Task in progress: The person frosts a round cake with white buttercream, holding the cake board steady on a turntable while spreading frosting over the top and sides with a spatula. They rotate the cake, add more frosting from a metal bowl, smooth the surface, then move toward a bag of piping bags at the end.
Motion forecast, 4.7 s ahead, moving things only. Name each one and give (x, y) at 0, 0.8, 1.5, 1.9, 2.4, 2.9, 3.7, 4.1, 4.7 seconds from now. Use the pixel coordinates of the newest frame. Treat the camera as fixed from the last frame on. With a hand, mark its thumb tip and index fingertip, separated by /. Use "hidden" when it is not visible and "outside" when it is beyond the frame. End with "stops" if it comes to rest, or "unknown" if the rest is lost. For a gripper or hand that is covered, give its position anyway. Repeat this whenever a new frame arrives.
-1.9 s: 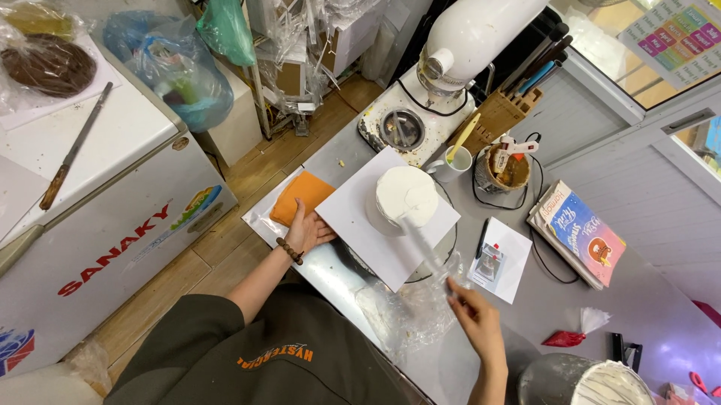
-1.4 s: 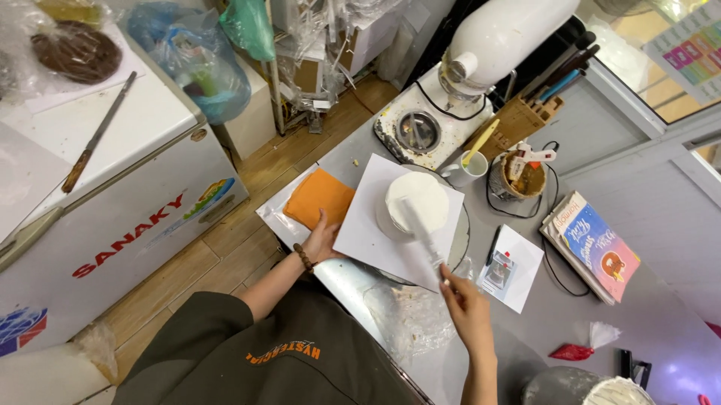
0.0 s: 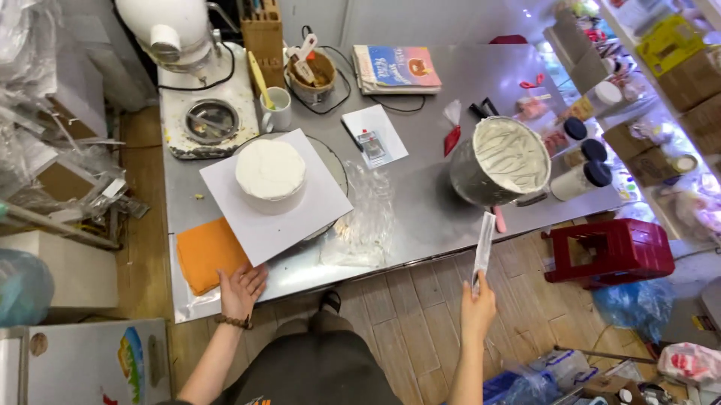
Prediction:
white frosted cake on square white board: (272, 181) (272, 181) (272, 181) (272, 181) (272, 181) (272, 181) (272, 181) (279, 191) (287, 177)
round cake turntable: (328, 171) (328, 171) (328, 171) (328, 171) (328, 171) (328, 171) (328, 171) (233, 196) (254, 233)
pink-handled icing spatula: (482, 254) (485, 247) (445, 222) (443, 216) (440, 224) stops
clear plastic frosting scraper: (373, 145) (373, 145) (370, 156) (375, 158) (374, 152) (397, 148) (326, 194) (324, 225) (322, 219)
left hand: (215, 271)/(249, 263) (370, 259)/(374, 258) (394, 164)/(386, 150) (399, 178)/(398, 161) (393, 167)/(388, 148) (402, 154)/(403, 140) (195, 260)/(225, 245) (203, 266)/(254, 251) (192, 261)/(245, 246)
right hand: (471, 288)/(485, 271) (484, 265)/(501, 253) (449, 246)/(456, 231) (440, 249)/(444, 237) (444, 267)/(446, 256) (418, 244)/(418, 232) (322, 200)/(324, 196) (319, 230)/(322, 225) (318, 225)/(320, 220)

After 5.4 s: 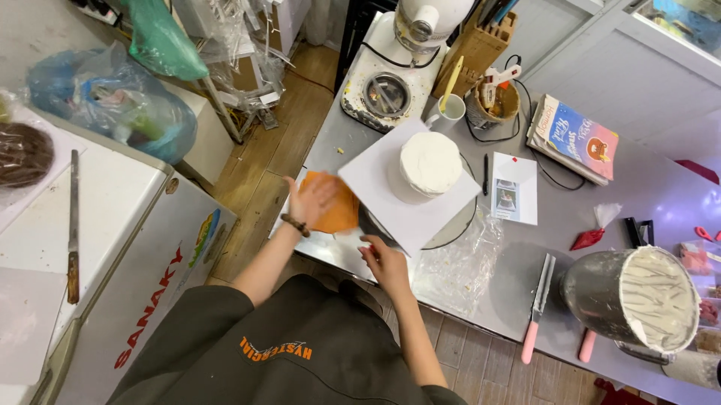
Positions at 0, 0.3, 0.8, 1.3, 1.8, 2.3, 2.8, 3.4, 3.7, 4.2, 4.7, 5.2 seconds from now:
white frosted cake on square white board: (424, 170) (420, 178) (424, 186) (422, 175) (421, 184) (437, 191) (442, 174) (417, 178) (423, 188) (443, 182) (426, 170) (420, 186)
round cake turntable: (453, 227) (468, 197) (465, 181) (379, 228) (463, 180) (372, 210) (381, 218) (465, 200) (376, 160) (368, 194) (449, 229) (459, 172)
clear plastic frosting scraper: (360, 240) (471, 257) (490, 212) (452, 202) (436, 223) (442, 236) (446, 216) (421, 222) (424, 233) (439, 223) (424, 213) (427, 237)
left hand: (285, 177)/(326, 174) (320, 181)/(342, 187) (345, 190)/(354, 186) (338, 158)/(351, 174) (343, 198)/(371, 221) (352, 194)/(391, 218) (350, 189)/(383, 207) (330, 189)/(366, 203) (343, 198)/(376, 216) (344, 197)/(376, 217) (312, 186)/(351, 189) (341, 201)/(377, 218)
right hand: (365, 250)/(365, 240) (465, 267)/(466, 256) (484, 230)/(489, 217) (456, 216)/(460, 200) (432, 243)/(437, 228) (433, 255)/(440, 240) (434, 233)/(439, 224) (411, 238)/(416, 231) (414, 248)/(419, 241) (427, 237)/(432, 230) (415, 228)/(421, 220) (421, 260)/(426, 248)

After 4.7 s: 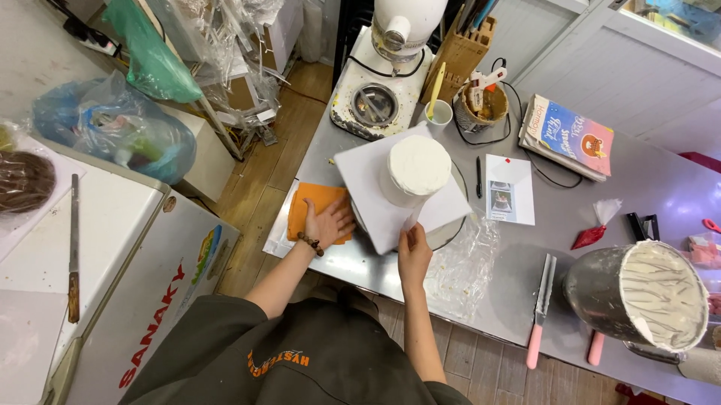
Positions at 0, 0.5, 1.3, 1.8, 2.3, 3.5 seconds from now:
white frosted cake on square white board: (415, 173) (410, 190) (432, 189) (431, 190) (423, 196) (414, 179)
round cake turntable: (444, 232) (449, 175) (363, 187) (361, 182) (360, 200) (455, 225)
clear plastic frosting scraper: (412, 216) (416, 239) (437, 185) (436, 182) (432, 184) (413, 149)
left hand: (302, 196)/(342, 197) (331, 209)/(370, 224) (330, 226)/(374, 242) (323, 222)/(367, 236) (300, 217)/(346, 216) (311, 220)/(348, 221)
right hand: (403, 232)/(410, 223) (411, 263)/(416, 250) (453, 196)/(442, 183) (455, 185)/(439, 176) (461, 188)/(434, 182) (445, 158)/(415, 155)

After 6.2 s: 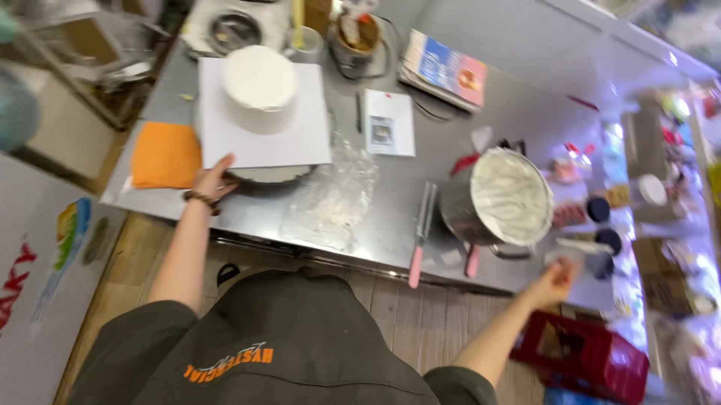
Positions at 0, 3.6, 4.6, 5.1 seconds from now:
white frosted cake on square white board: (260, 92) (258, 96) (275, 107) (275, 107)
clear plastic frosting scraper: (567, 254) (454, 200) (250, 133) (261, 128)
left hand: (232, 156)/(231, 167) (235, 169)/(234, 176) (213, 149)/(193, 109) (220, 148)/(204, 109)
right hand: (557, 263)/(570, 257) (463, 204)/(450, 204) (250, 150)/(256, 141) (261, 135)/(263, 140)

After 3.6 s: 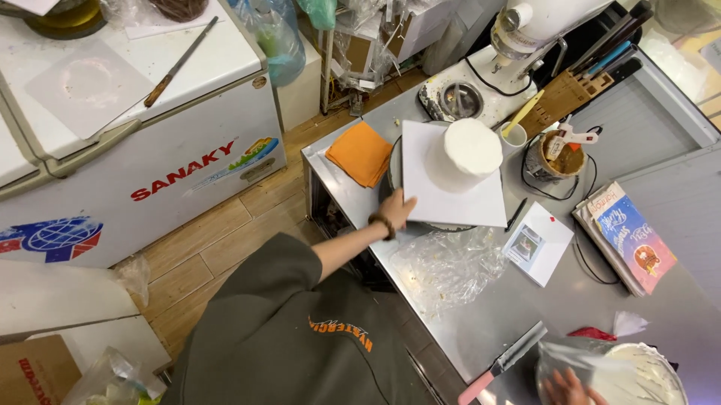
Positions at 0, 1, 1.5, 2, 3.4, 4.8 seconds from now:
white frosted cake on square white board: (464, 159) (470, 174) (470, 174) (470, 174) (458, 174) (466, 169)
round cake turntable: (398, 174) (398, 174) (398, 174) (398, 174) (479, 235) (403, 202)
clear plastic frosting scraper: (572, 364) (456, 183) (462, 184) (474, 170) (474, 253) (468, 199)
left hand: (416, 197)/(407, 201) (413, 174)/(421, 141) (417, 176)/(427, 145) (417, 174)/(427, 144) (398, 151)/(399, 146) (382, 169)/(402, 199)
right hand: (581, 377)/(565, 366) (447, 194)/(455, 191) (459, 189)/(456, 193) (468, 176)/(464, 182) (464, 259)/(472, 258) (461, 210)/(472, 201)

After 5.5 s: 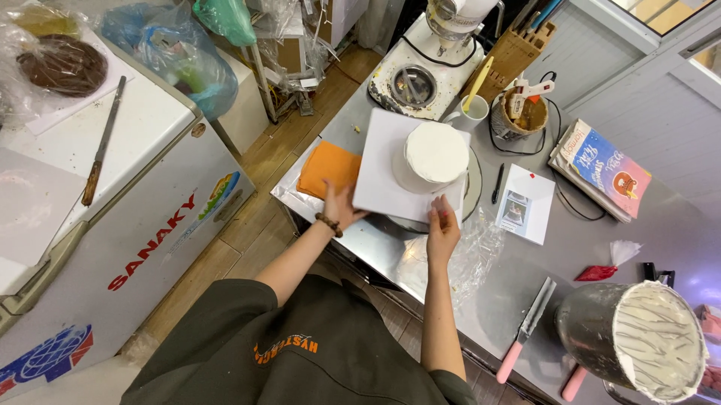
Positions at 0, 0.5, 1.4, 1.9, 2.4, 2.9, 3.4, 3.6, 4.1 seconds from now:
white frosted cake on square white board: (429, 160) (432, 168) (430, 157) (431, 158) (430, 156) (425, 146) stops
round cake turntable: (467, 194) (371, 179) (393, 215) (388, 214) (420, 227) (418, 221) stops
clear plastic frosting scraper: (439, 195) (441, 204) (445, 196) (452, 196) (453, 186) (444, 182) (446, 171) (445, 169) (447, 189)
left hand: (321, 176)/(355, 179) (316, 179)/(352, 178) (377, 191)/(372, 191) (372, 185)/(371, 184) (373, 182)/(370, 179) (394, 191)/(369, 145) (395, 205)/(374, 154) (394, 205)/(374, 155) (396, 208)/(376, 161)
right hand: (433, 209)/(443, 195) (429, 219)/(440, 205) (443, 210)/(446, 205) (456, 209)/(457, 204) (453, 200)/(452, 195) (443, 197)/(444, 191) (443, 188)/(443, 182) (442, 185)/(442, 181) (450, 205)/(452, 198)

